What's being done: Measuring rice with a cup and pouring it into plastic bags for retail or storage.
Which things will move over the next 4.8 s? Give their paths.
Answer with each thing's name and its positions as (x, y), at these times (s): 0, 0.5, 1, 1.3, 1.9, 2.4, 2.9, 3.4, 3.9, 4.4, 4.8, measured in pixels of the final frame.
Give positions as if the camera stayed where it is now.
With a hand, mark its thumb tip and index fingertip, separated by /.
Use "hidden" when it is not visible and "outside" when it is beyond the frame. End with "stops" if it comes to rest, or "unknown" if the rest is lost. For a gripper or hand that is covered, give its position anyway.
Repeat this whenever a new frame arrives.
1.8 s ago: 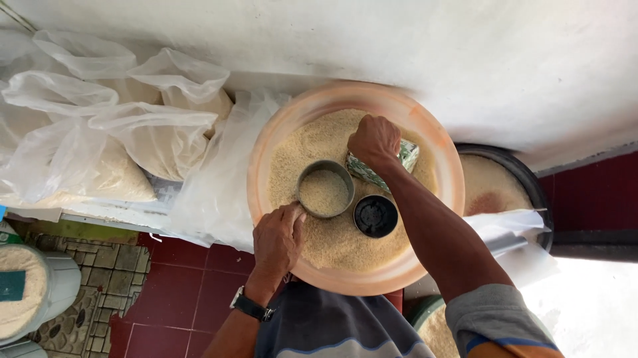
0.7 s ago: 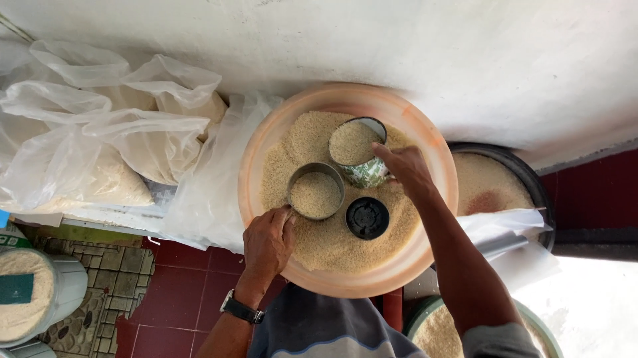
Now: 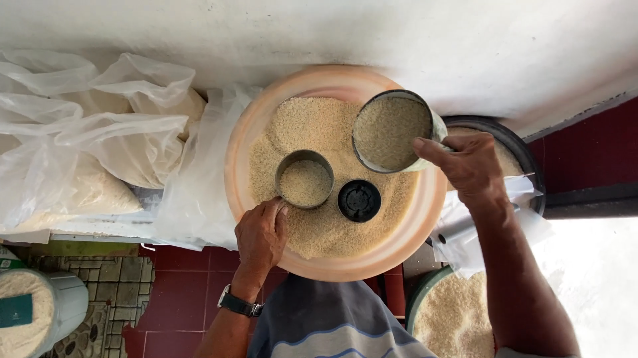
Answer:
green and white enamel mug: (399, 131) (413, 170) (410, 172) (409, 161) (412, 160) (420, 164) (434, 153) (434, 153) (433, 155) (426, 149) (426, 151)
right hand: (415, 140)/(441, 165) (422, 180)/(467, 201) (412, 181)/(454, 199) (410, 176)/(453, 191) (408, 181)/(453, 202) (414, 187)/(460, 210) (425, 181)/(473, 209) (423, 181)/(472, 210) (418, 187)/(466, 213) (406, 187)/(454, 211) (407, 187)/(451, 213)

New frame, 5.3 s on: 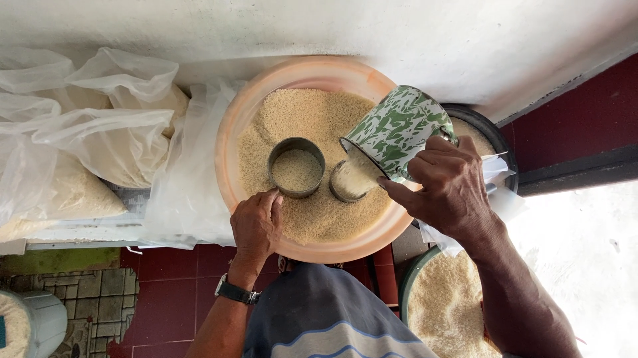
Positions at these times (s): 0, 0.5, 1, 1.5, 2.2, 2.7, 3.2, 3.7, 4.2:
green and white enamel mug: (397, 133) (411, 127) (407, 123) (427, 115) (435, 43) (398, 56) stops
gray leveling pipe: (441, 213) (441, 213) (441, 213) (441, 213) (441, 213) (441, 213) (441, 213) (459, 204) (461, 205)
right hand: (383, 174)/(423, 190) (392, 168)/(430, 186) (386, 165)/(428, 184) (430, 139)/(461, 160) (411, 100)/(425, 120) (421, 61)/(422, 79) (441, 58)/(430, 81) (450, 193)/(456, 201) (452, 201)/(457, 210)

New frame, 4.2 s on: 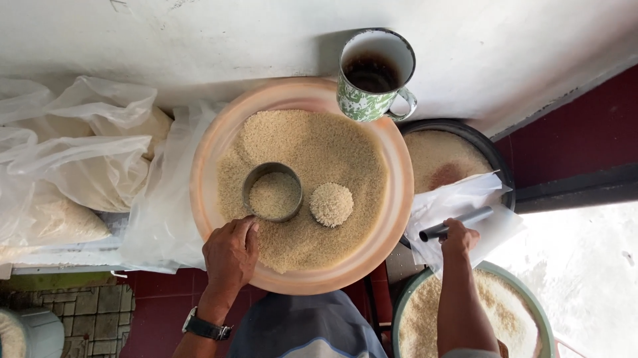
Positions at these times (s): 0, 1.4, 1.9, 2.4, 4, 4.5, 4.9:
gray leveling pipe: (456, 224) (358, 204) (359, 202) (333, 180) (462, 229) (425, 229) (425, 229)
left hand: (258, 224)/(256, 220) (330, 255)/(323, 239) (334, 252)/(329, 241) (308, 229)/(306, 225) (249, 227)/(251, 219) (254, 229)/(256, 223) (264, 230)/(264, 222)
right hand: (446, 220)/(451, 229) (373, 199)/(359, 197) (373, 197)/(360, 196) (354, 176)/(337, 169) (458, 236)/(458, 239) (326, 231)/(347, 182) (324, 225)/(332, 180)

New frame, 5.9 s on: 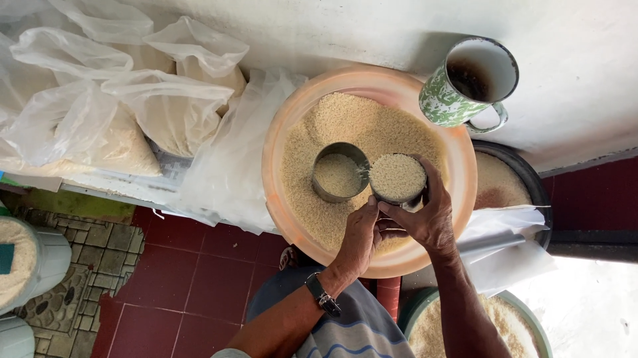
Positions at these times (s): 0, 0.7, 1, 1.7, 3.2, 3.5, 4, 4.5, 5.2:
small black measuring cup: (398, 181) (385, 158) (384, 156) (382, 151) (393, 131) (392, 131) (424, 129) (432, 182) (437, 192)
left hand: (374, 197)/(396, 200) (300, 192)/(299, 176) (302, 189)/(298, 176) (304, 191)/(301, 180) (304, 192)/(300, 181) (304, 193)/(301, 181) (305, 195)/(303, 183) (305, 187)/(302, 180) (246, 150)/(240, 137)
right hand: (377, 208)/(421, 158) (382, 183)/(395, 136) (395, 178)/(389, 137) (400, 172)/(381, 135) (396, 165)/(364, 134) (399, 167)/(366, 133) (385, 149)/(375, 131) (414, 211)/(431, 162) (431, 207)/(450, 193)

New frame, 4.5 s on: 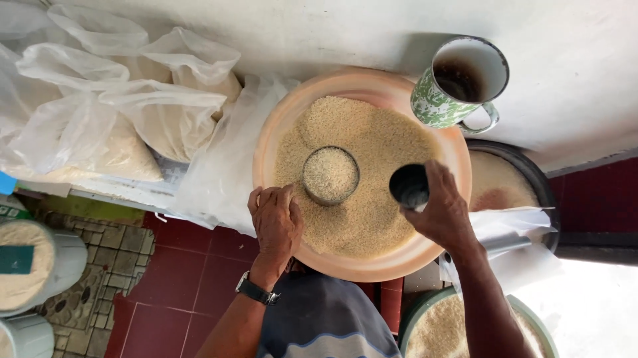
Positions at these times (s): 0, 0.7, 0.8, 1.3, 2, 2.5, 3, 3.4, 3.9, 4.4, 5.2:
clear plastic bag: (225, 159) (225, 159) (225, 159) (229, 144) (224, 117) (289, 114) (281, 104) (295, 121) (331, 153) (341, 143) (330, 175)
left hand: (295, 191)/(292, 183) (241, 154)/(235, 141) (250, 158)/(242, 139) (213, 144)/(209, 129) (123, 186)/(128, 178) (193, 145)/(198, 141) (299, 183)/(257, 118) (252, 167)/(248, 163) (308, 207)/(305, 185) (278, 158)/(283, 159) (294, 174)/(282, 193)
right hand: (406, 213)/(423, 163) (422, 209)/(441, 195) (418, 210)/(434, 198) (419, 209)/(437, 201) (421, 173)/(383, 179) (371, 132)/(379, 129) (318, 182)/(309, 169) (346, 184)/(331, 167) (394, 188)/(391, 189) (371, 185)/(374, 170) (383, 186)/(372, 190)

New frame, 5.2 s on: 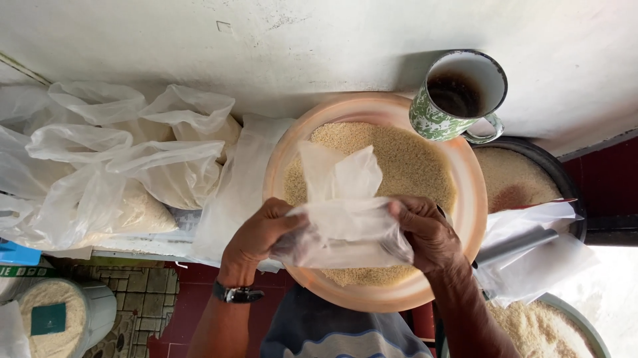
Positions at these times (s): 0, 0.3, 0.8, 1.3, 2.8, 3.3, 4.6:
clear plastic bag: (342, 214) (355, 206) (360, 189) (371, 173) (353, 137) (354, 135) (343, 150)
left hand: (305, 215)/(297, 237) (310, 207)/(304, 224) (329, 182)/(324, 192) (335, 189)/(329, 153) (298, 173)/(304, 164) (288, 174)/(292, 165) (328, 194)/(318, 175)
right hand: (396, 213)/(386, 218) (427, 200)/(407, 208) (406, 199)/(409, 182) (409, 198)/(413, 179) (401, 176)/(398, 165) (377, 207)/(381, 209) (331, 234)/(366, 184)

